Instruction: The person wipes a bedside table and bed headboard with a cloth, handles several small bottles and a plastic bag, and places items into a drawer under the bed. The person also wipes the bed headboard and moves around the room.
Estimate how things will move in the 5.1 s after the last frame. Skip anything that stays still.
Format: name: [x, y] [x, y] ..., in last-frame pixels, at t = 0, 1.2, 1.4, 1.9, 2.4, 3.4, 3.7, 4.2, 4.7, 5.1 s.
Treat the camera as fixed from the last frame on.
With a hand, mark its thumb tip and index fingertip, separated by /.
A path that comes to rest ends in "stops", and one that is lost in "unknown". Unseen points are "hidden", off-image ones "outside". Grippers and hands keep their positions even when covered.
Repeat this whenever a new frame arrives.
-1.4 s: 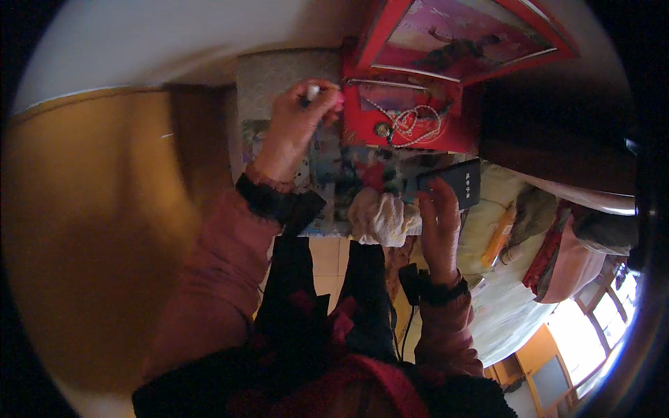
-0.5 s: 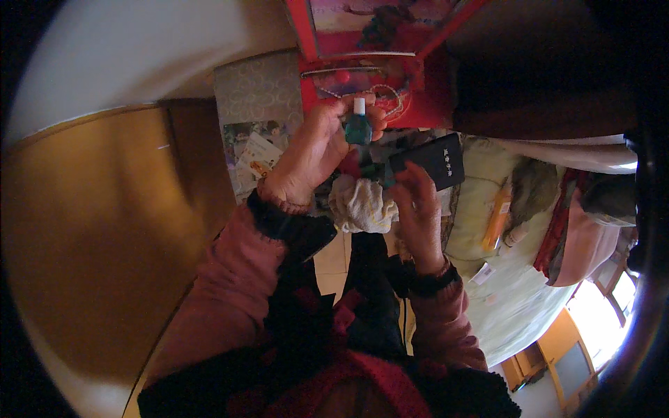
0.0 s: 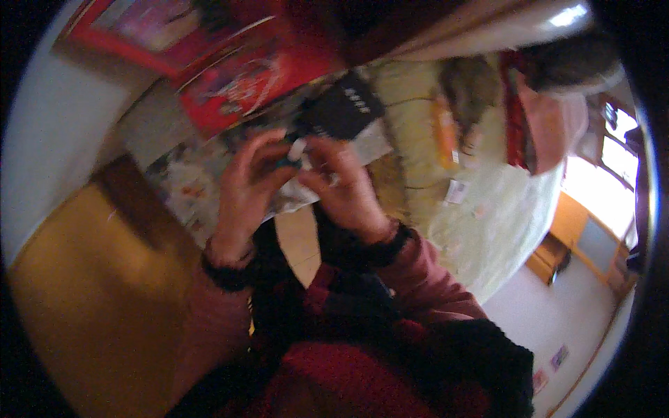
small green bottle with white cap: [293, 157] hidden hidden [423, 98] stops
cream cloth with yellow trim: [298, 191] [298, 191] [298, 191] [296, 178] [233, 252] [172, 155] [168, 165] [174, 172] [157, 174] [171, 184]
left hand: [291, 172]/[280, 139] [157, 89]/[167, 90] [155, 97]/[166, 86] [289, 200]/[290, 176] [202, 232]/[204, 216] [181, 251]/[181, 242] [184, 246]/[184, 237] [184, 249]/[184, 240] [179, 250]/[182, 242] [185, 244]/[186, 237]
right hand: [305, 178]/[312, 146] [317, 19]/[337, 15] [310, 27]/[323, 11] [360, 188]/[364, 169] [265, 254]/[260, 244] [168, 140]/[155, 116] [170, 165]/[155, 149] [175, 165]/[156, 153] [146, 163]/[125, 153] [161, 169]/[143, 152]

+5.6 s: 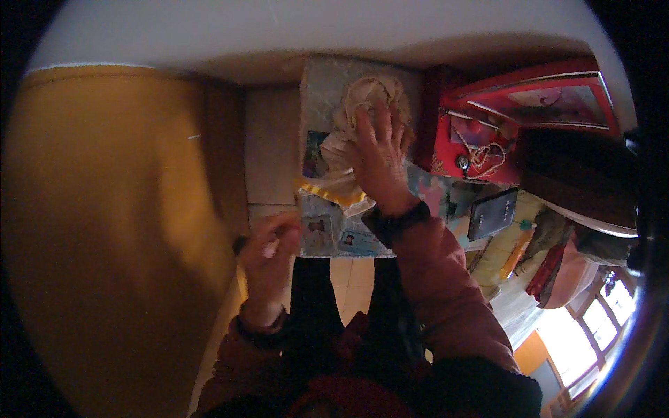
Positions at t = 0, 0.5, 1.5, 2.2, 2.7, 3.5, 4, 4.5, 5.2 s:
cream cloth with yellow trim: [355, 141] [365, 153] [365, 153] [352, 135] [358, 147] [337, 186] [377, 228] [414, 227] [405, 211]
left hand: [296, 233]/[294, 218] [298, 230]/[299, 200] [296, 191]/[303, 154] [183, 270]/[208, 184] [352, 183]/[354, 142] [346, 193]/[349, 168] [376, 245]/[386, 231] [415, 244]/[433, 229] [401, 230]/[417, 210]

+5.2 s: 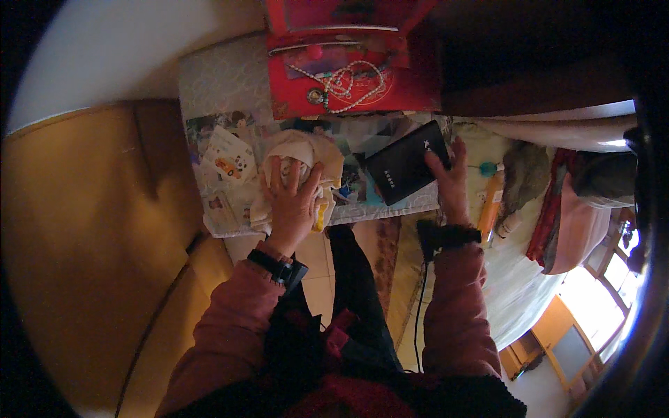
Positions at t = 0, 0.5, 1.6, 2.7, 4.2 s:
black book: [408, 162] [403, 170] [436, 252] [424, 185] [424, 185]
red box with photo frame and beads: [353, 63] [353, 63] [353, 63] [353, 63] [335, 77]
cream cloth with yellow trim: [300, 172] [326, 168] [295, 175] [286, 184] [286, 184]
left hand: [316, 197]/[320, 170] [343, 192]/[355, 166] [288, 191]/[300, 171] [245, 73]/[251, 63] [249, 47]/[252, 39]
right hand: [426, 156]/[453, 137] [417, 168]/[435, 139] [457, 262]/[452, 244] [427, 81]/[446, 71] [416, 16]/[391, 28]

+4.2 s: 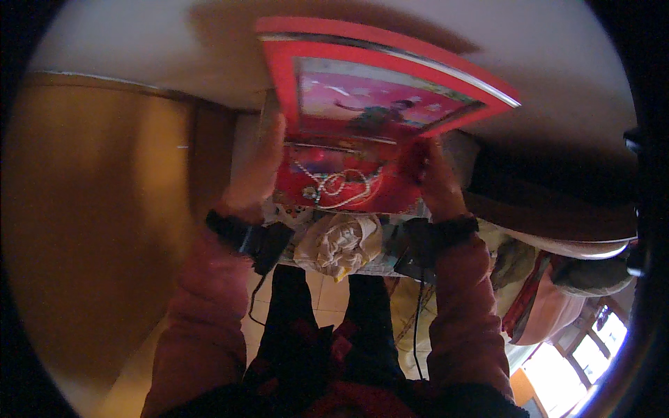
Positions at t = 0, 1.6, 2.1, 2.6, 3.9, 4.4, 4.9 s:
red box with photo frame and beads: [350, 167] [286, 169] [283, 171] [285, 171] [275, 171] stops
cream cloth with yellow trim: [340, 245] [387, 168] [438, 176] [392, 202] [405, 190] [396, 173] [349, 254]
left hand: [284, 129]/[289, 110] [214, 137]/[230, 135] [205, 135]/[223, 131] [211, 126]/[233, 129] [198, 137]/[218, 131] [190, 133]/[216, 132] [202, 137]/[213, 131]
right hand: [435, 129]/[411, 134] [381, 165]/[382, 139] [437, 167]/[452, 157] [394, 201]/[402, 181] [387, 194]/[391, 170] [373, 171]/[376, 146] [332, 270]/[327, 249]

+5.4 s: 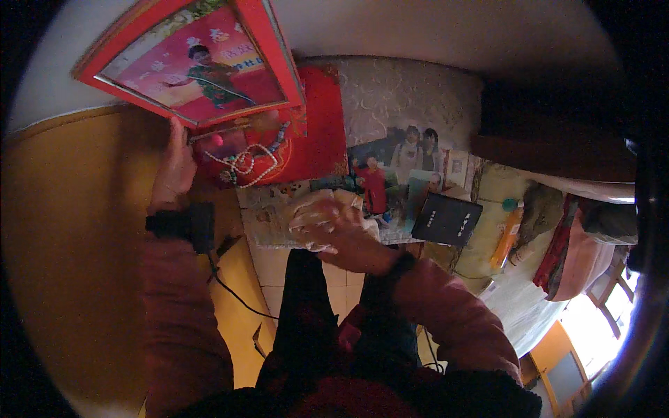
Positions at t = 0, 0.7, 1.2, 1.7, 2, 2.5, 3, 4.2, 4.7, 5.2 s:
red box with photo frame and beads: [267, 134] [268, 132] [291, 116] [383, 95] [378, 93] [367, 93] [352, 94] [335, 98] stops
cream cloth with yellow trim: [330, 217] [308, 226] [308, 226] [308, 226] [308, 226] [308, 226] [308, 226] [308, 226] [272, 222] [285, 229]
left hand: [170, 117]/[195, 106] [170, 118]/[200, 105] [168, 89]/[208, 73] [273, 33]/[308, 29] [281, 32]/[314, 32] [279, 50]/[293, 35] [264, 49]/[276, 34] [225, 115]/[223, 97] [242, 230]/[242, 213] [225, 234]/[224, 211]
right hand: [329, 241]/[314, 221] [326, 116]/[324, 107] [373, 96]/[372, 82] [456, 88]/[450, 76] [447, 79]/[446, 69] [443, 82]/[448, 65] [428, 79]/[437, 62] [441, 118]/[445, 104] [292, 234]/[270, 213] [292, 244]/[281, 224]

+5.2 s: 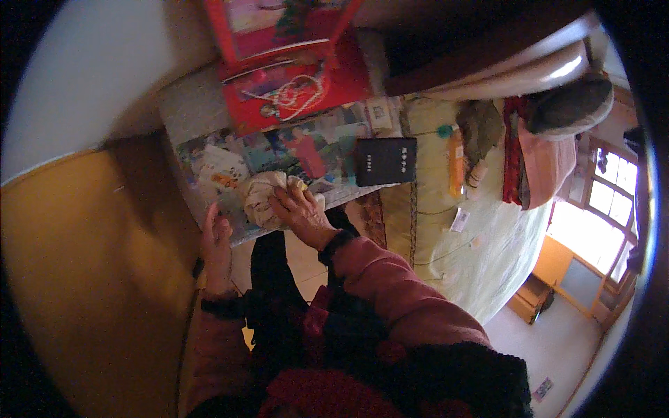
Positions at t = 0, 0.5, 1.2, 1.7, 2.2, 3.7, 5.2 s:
cream cloth with yellow trim: [274, 199] [287, 200] [287, 200] [282, 196] [379, 275] outside [538, 417]
tall orange bottle: [456, 162] [442, 151] [370, 181] [237, 211] [323, 160] [472, 360] [412, 363]
left hand: [224, 220]/[215, 203] [312, 208]/[306, 190] [392, 231]/[382, 202] [204, 253]/[246, 230] [344, 321]/[332, 252] outside outside
right hand: [283, 214]/[269, 197] [447, 173]/[457, 166] [395, 218]/[390, 198] [297, 218]/[292, 202] [334, 307]/[393, 223] outside unknown

